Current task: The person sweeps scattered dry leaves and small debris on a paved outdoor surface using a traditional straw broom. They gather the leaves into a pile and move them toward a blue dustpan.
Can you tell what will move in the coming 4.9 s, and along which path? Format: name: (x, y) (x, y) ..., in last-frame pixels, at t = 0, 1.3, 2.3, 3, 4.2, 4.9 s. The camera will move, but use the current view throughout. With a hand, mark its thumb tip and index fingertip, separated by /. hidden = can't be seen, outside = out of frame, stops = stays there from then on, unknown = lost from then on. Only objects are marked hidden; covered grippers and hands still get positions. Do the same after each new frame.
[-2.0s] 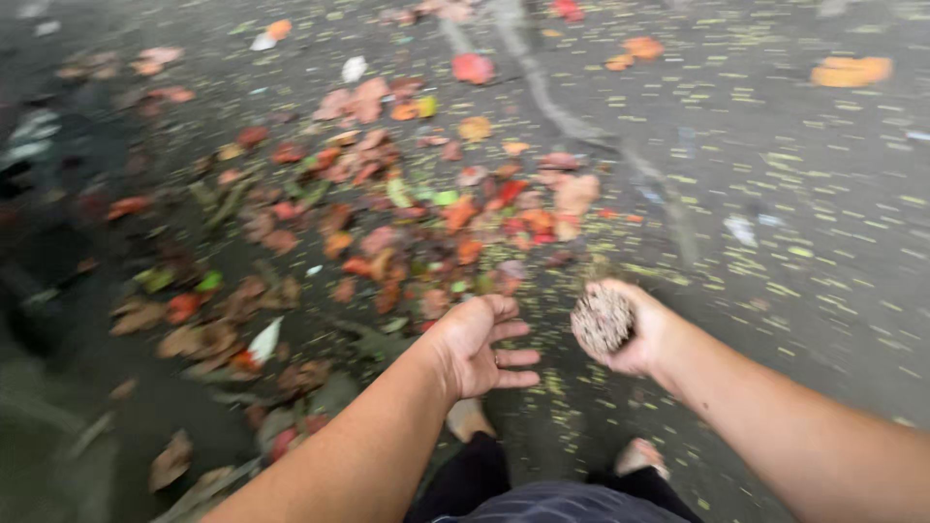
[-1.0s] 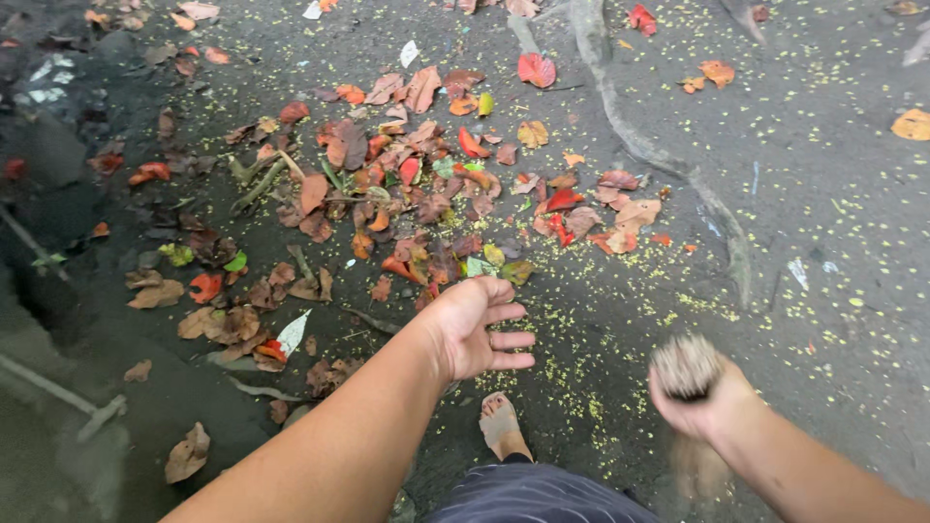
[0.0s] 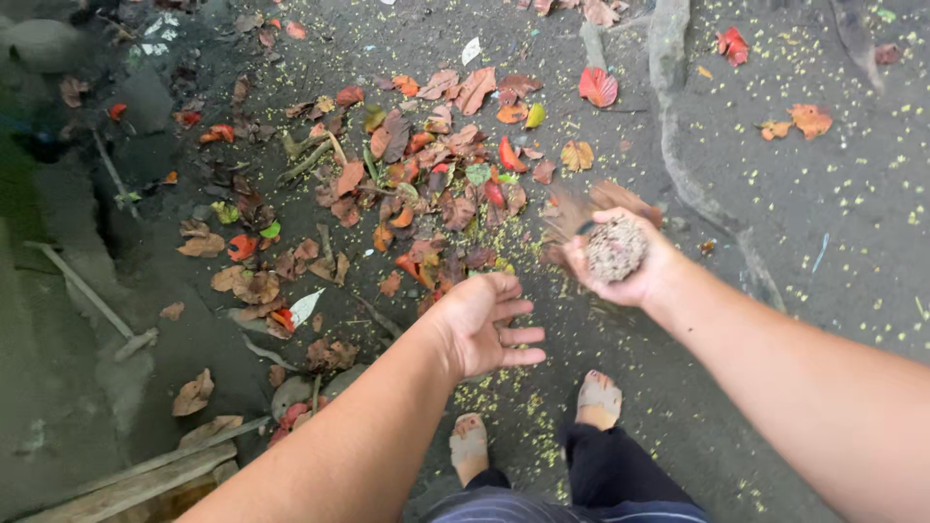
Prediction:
straw broom with black band: (607, 237) (644, 4) (605, 245) (528, 210) (525, 68) (604, 48)
pile of dry leaves: (414, 189) (442, 38) (519, 53) (502, 78) (451, 56) outside
left hand: (517, 280)/(522, 291) (548, 17)/(555, 48) (583, 299)/(580, 315) (567, 298)/(562, 304) (536, 163)/(533, 186) (543, 82)/(546, 104)
right hand: (603, 215)/(589, 227) (632, 5)/(631, 24) (596, 214)/(612, 245) (524, 170)/(528, 212) (515, 37)/(527, 74) (601, 18)/(607, 55)

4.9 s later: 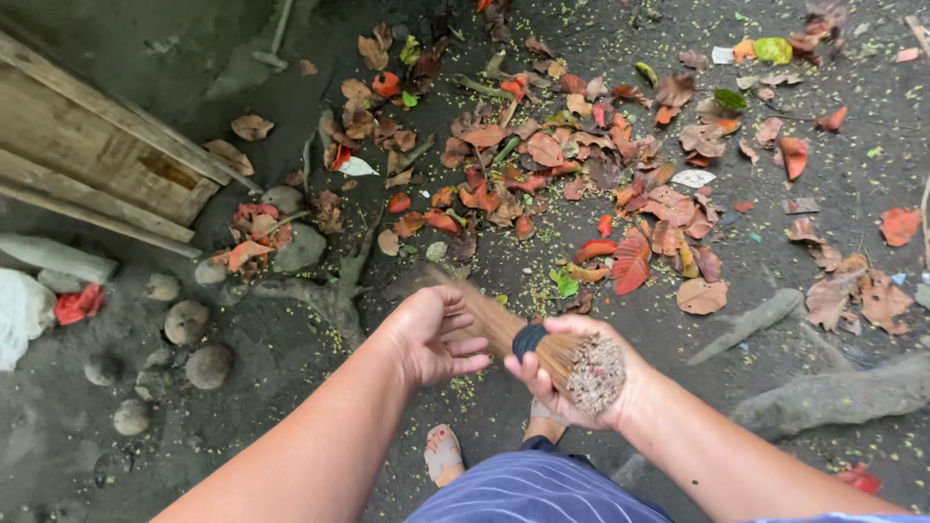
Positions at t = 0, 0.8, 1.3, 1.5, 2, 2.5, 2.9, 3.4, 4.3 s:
straw broom with black band: (526, 341) (637, 336) (505, 340) (487, 307) (287, 227) (115, 238) (86, 189) (123, 218) (147, 186)
pile of dry leaves: (596, 167) (637, 144) (594, 147) (585, 151) (585, 151) (585, 151) (585, 151) (312, 79) (324, 63)
left hand: (459, 295)/(471, 304) (490, 287)/(496, 298) (447, 310)/(459, 318) (413, 307)/(426, 313) (293, 206)/(324, 213) (162, 222)/(166, 228) (66, 214)/(106, 202) (119, 236)/(140, 249) (121, 214)/(140, 202)
right hand: (554, 322)/(527, 347) (681, 324)/(635, 351) (536, 326)/(514, 350) (494, 285)/(485, 308) (278, 194)/(293, 217) (230, 211)/(240, 224) (201, 199)/(206, 212) (231, 199)/(235, 206) (211, 180)/(212, 182)

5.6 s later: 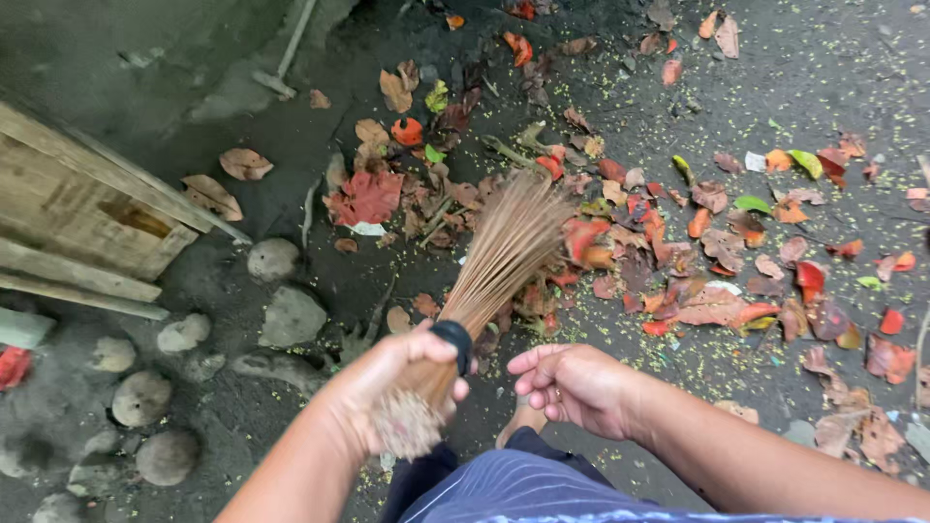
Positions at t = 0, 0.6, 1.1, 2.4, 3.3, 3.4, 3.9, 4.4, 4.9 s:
straw broom with black band: (465, 312) (623, 314) (501, 442) (531, 194) (229, 72) (248, 75) (343, 81) (361, 136) (448, 123)
pile of dry leaves: (654, 247) (761, 257) (712, 299) (744, 177) (489, 66) (511, 81) (546, 77) (594, 98) (622, 103)
left hand: (443, 351)/(454, 338) (626, 341)/(628, 350) (546, 429)/(556, 441) (540, 216)/(530, 214) (239, 90)/(236, 86) (269, 96)/(261, 91) (317, 93)/(344, 105) (352, 147)/(361, 165) (418, 90)/(428, 133)
right hand: (535, 379)/(515, 369) (676, 408)/(653, 393) (613, 470)/(585, 451) (618, 265)/(600, 260) (350, 130)/(333, 124) (363, 130)/(347, 123) (419, 168)/(406, 158) (438, 172)/(427, 169) (478, 112)/(455, 132)

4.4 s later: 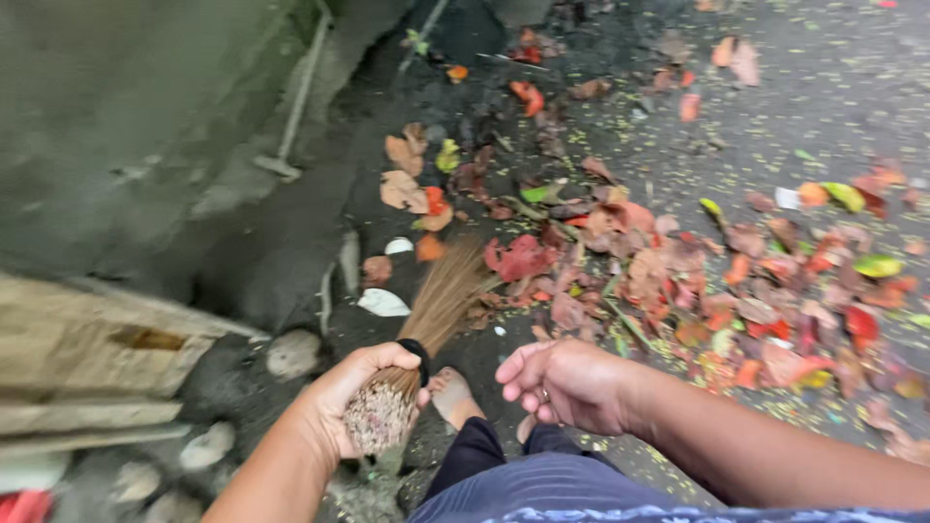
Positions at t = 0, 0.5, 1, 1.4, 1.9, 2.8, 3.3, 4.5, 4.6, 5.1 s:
straw broom with black band: (418, 341) (510, 299) (781, 286) (597, 343) (779, 323) (442, 270) (464, 134) (699, 114) (738, 113) (647, 169)
pile of dry leaves: (690, 283) (722, 282) (891, 273) (889, 282) (910, 268) (713, 204) (655, 132) (726, 190) (744, 180) (807, 161)
left hand: (411, 359)/(423, 376) (487, 302)/(494, 325) (597, 300)/(561, 306) (558, 273)/(527, 281) (595, 271)/(556, 277) (393, 229)/(387, 248) (368, 137)/(372, 163) (476, 99)/(468, 126) (504, 99)/(487, 120) (544, 89)/(532, 112)
right hand: (515, 386)/(501, 378) (546, 288)/(518, 306) (791, 303)/(772, 310) (639, 332)/(604, 345) (823, 332)/(768, 339) (459, 250)/(451, 269) (482, 131)/(462, 150) (743, 112)/(702, 115) (763, 109)/(727, 117) (667, 163)/(635, 177)

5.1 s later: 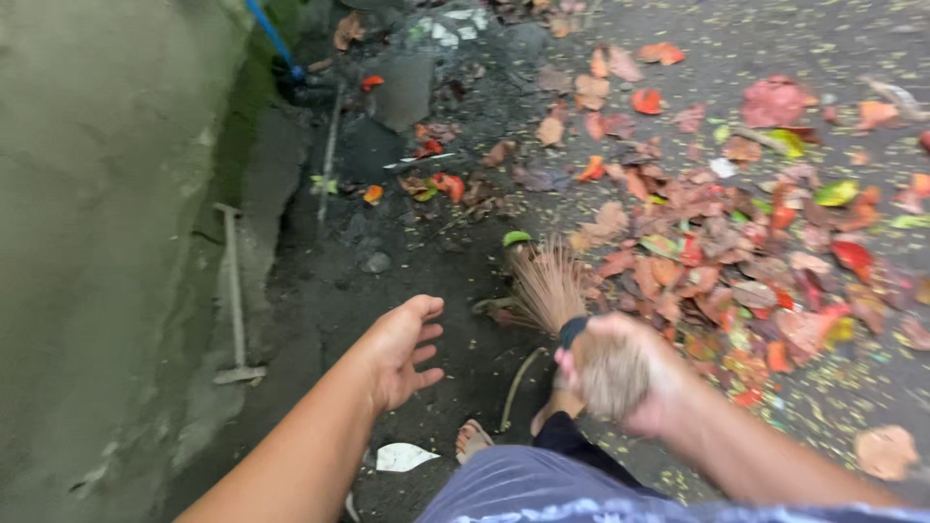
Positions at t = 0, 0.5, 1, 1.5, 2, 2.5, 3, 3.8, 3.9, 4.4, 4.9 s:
straw broom with black band: (575, 328) (684, 356) (649, 216) (785, 216) (821, 270) (866, 380) (867, 154) outside outside (887, 200) (847, 207)
pile of dry leaves: (719, 261) (719, 255) (753, 213) (797, 191) (788, 191) (784, 202) (786, 145) (833, 118) (837, 120) (832, 127) (819, 129)
left hand: (438, 305)/(439, 308) (459, 308)/(462, 311) (542, 239)/(532, 252) (600, 183)/(579, 202) (644, 167)/(624, 190) (766, 157)/(738, 181) (722, 75)/(707, 112) (833, 14)/(798, 58) (851, 16)/(823, 65) (821, 20)/(795, 66) (757, 20)/(730, 64)
right hand: (591, 321)/(568, 336) (727, 350)/(689, 360) (711, 201)/(657, 216) (837, 223)/(783, 233) (883, 287)/(824, 294) (895, 350)/(867, 355) outside/(914, 145) outside outside outside/(875, 233) (899, 223)/(844, 251)

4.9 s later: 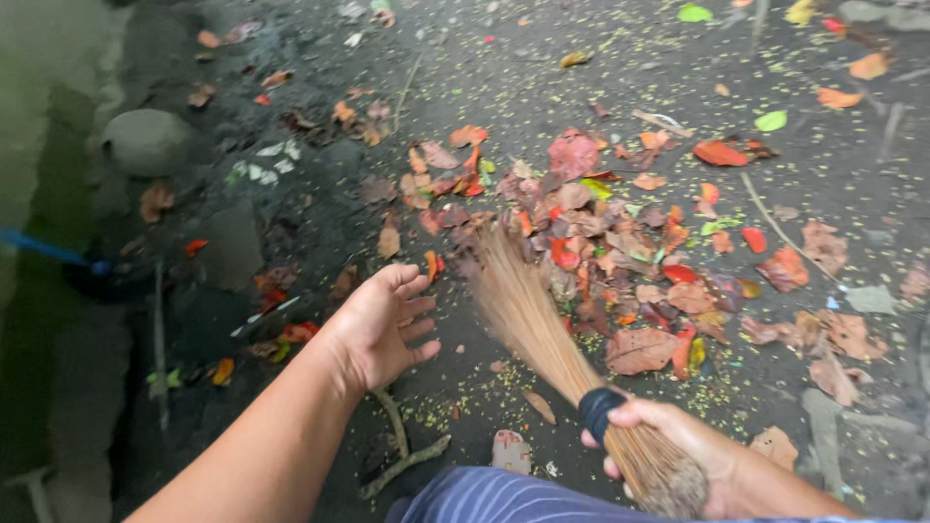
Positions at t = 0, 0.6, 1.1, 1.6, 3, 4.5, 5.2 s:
straw broom with black band: (584, 389) (604, 344) (438, 409) (269, 321) (154, 335) (152, 365) (319, 193)
pile of dry leaves: (589, 240) (591, 235) (557, 238) (557, 238) (427, 263) (261, 264) (330, 115)
left hand: (412, 267)/(431, 280) (402, 237)/(425, 249) (299, 289)/(324, 299) (301, 312)/(329, 335) (142, 358)/(158, 361) (105, 326)/(136, 331) (216, 194)/(235, 213)
right hand: (622, 411)/(598, 433) (635, 360)/(615, 369) (449, 381)/(446, 407) (258, 336)/(276, 328) (150, 409)/(182, 400) (174, 358)/(166, 383) (335, 183)/(332, 203)

